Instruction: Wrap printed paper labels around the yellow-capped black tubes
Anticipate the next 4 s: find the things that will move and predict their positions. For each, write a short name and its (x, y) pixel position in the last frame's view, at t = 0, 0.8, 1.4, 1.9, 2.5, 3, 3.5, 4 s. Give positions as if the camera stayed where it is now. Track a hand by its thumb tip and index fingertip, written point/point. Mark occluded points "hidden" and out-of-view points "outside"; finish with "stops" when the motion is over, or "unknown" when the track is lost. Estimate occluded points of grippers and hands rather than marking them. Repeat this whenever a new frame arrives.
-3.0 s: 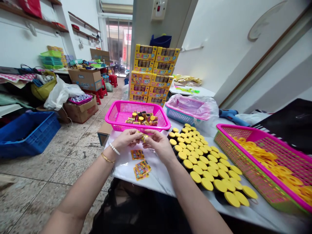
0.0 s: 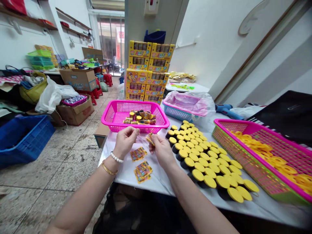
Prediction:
yellow-capped black tube: (196, 176) (196, 176) (196, 176) (196, 176) (196, 176) (196, 175) (164, 145) (157, 141)
left hand: (142, 129)/(138, 135) (149, 138)/(144, 137) (148, 137)/(144, 137) (147, 136)/(140, 136) (151, 142)/(146, 142) (150, 141)/(146, 143) (148, 138)/(144, 140) (146, 137)/(144, 138)
right hand: (150, 132)/(150, 140) (148, 137)/(148, 145) (147, 138)/(147, 145) (147, 137)/(149, 141) (165, 150)/(163, 149) (192, 177)/(191, 173) (166, 147)/(165, 140) (157, 140)/(161, 138)

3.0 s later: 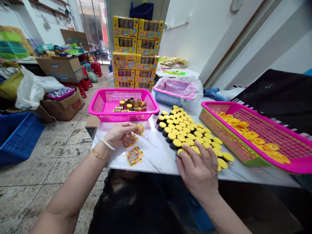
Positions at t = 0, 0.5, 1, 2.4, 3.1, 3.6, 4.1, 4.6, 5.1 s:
yellow-capped black tube: (182, 155) (151, 130) (146, 128) (135, 127) (135, 129) (135, 132) (134, 124) hidden hidden
printed yellow paper label: (139, 129) (137, 128) (136, 127) (131, 125) (134, 127) (135, 131) (134, 122) hidden hidden
printed yellow paper label: hidden hidden hidden hidden hidden hidden hidden (131, 141) (137, 132)
left hand: (139, 128)/(136, 130) (137, 126)/(134, 128) (135, 124)/(134, 126) (137, 129)/(137, 125) (140, 128)/(138, 127) (136, 122)/(136, 133) (128, 114)/(133, 128) (133, 138)/(131, 139) (136, 130)/(134, 131)
right hand: (179, 157)/(178, 154) (153, 131)/(153, 125) (145, 126)/(149, 125) (137, 132)/(138, 124) (138, 131)/(139, 130) (138, 131)/(138, 127) (134, 119)/(136, 116) (153, 147)/(150, 148) (135, 131)/(137, 133)

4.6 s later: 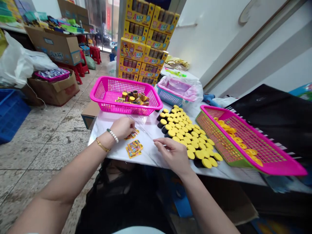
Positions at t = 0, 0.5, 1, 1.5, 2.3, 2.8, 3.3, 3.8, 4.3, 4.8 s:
yellow-capped black tube: (190, 156) (190, 156) (190, 156) (190, 156) (189, 157) (189, 158) (170, 125) (167, 126) (166, 124) (165, 123)
printed yellow paper label: (132, 134) (139, 126) (146, 125) (147, 125) (145, 130) (162, 126) (155, 123) stops
left hand: (134, 132)/(132, 133) (140, 123)/(138, 124) (143, 118)/(139, 122) (145, 116)/(142, 123) (150, 129)/(147, 130) (166, 126)/(159, 127) (157, 121)/(157, 120) (156, 120)/(155, 119) stops
right hand: (156, 142)/(152, 143) (140, 124)/(140, 127) (148, 118)/(144, 124) (150, 117)/(144, 126) (174, 144)/(174, 141) (185, 156)/(188, 156) (174, 125)/(171, 123) (168, 124)/(170, 125) (171, 122)/(170, 125) (164, 123)/(170, 124)

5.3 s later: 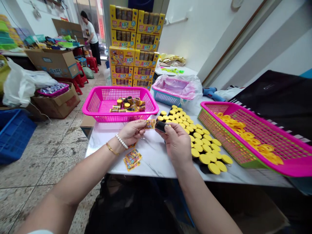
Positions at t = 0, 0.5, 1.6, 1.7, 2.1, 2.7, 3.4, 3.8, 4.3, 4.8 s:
yellow-capped black tube: (162, 126) (159, 127) (156, 127) (155, 128) (151, 133) (152, 132) (145, 134) (141, 130) (141, 124) (142, 125)
printed yellow paper label: (151, 124) (150, 125) (152, 126) (151, 128) (148, 131) (149, 130) (146, 131) (143, 128) stops
left hand: (149, 123)/(146, 123) (150, 123)/(147, 124) (151, 123)/(155, 122) (151, 124)/(155, 123) (157, 136)/(153, 131) (156, 137)/(154, 131) (151, 121)/(147, 134) (148, 117)/(144, 130) stops
right hand: (166, 124)/(167, 125) (160, 122)/(165, 125) (157, 131)/(161, 124) (154, 133)/(158, 124) (153, 137)/(154, 133) (151, 136)/(154, 135) (149, 133)/(151, 131) (146, 131)/(148, 127) (146, 131)/(145, 126) (147, 132)/(146, 129)

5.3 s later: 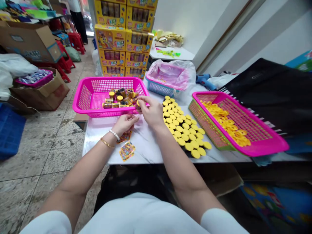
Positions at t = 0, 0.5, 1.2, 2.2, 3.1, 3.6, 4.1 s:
yellow-capped black tube: hidden hidden (200, 156) (200, 156) (203, 157) (199, 157) (180, 159)
printed yellow paper label: hidden hidden (143, 141) (154, 151) (151, 157) (166, 154) (168, 153)
left hand: (142, 116)/(137, 121) (130, 132)/(129, 131) (143, 140)/(145, 136) (150, 153)/(151, 152) (154, 154)/(145, 156) (169, 152)/(161, 153) (172, 151)/(162, 153)
right hand: (140, 100)/(138, 98) (147, 132)/(144, 126) (146, 141)/(148, 144) (157, 146)/(150, 155) (186, 157)/(192, 159) (202, 157)/(207, 158) (182, 157)/(176, 152)

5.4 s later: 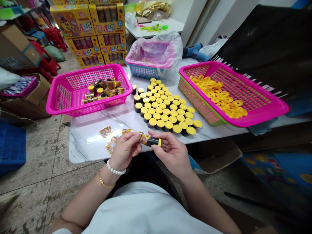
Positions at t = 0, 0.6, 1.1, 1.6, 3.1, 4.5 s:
yellow-capped black tube: (154, 142) (142, 143) (142, 141) (139, 138) hidden hidden
printed yellow paper label: (127, 132) (127, 132) hidden hidden (123, 134) (146, 143)
left hand: (143, 134)/(142, 139) (146, 147)/(144, 139) (148, 141)/(148, 134) (143, 137)/(142, 135) (104, 130)/(103, 132) (139, 144)/(138, 143)
right hand: (152, 145)/(152, 138) (148, 149)/(149, 139) (149, 145)/(149, 139) (143, 145)/(146, 136) (121, 143)/(117, 141) (149, 142)/(145, 151)

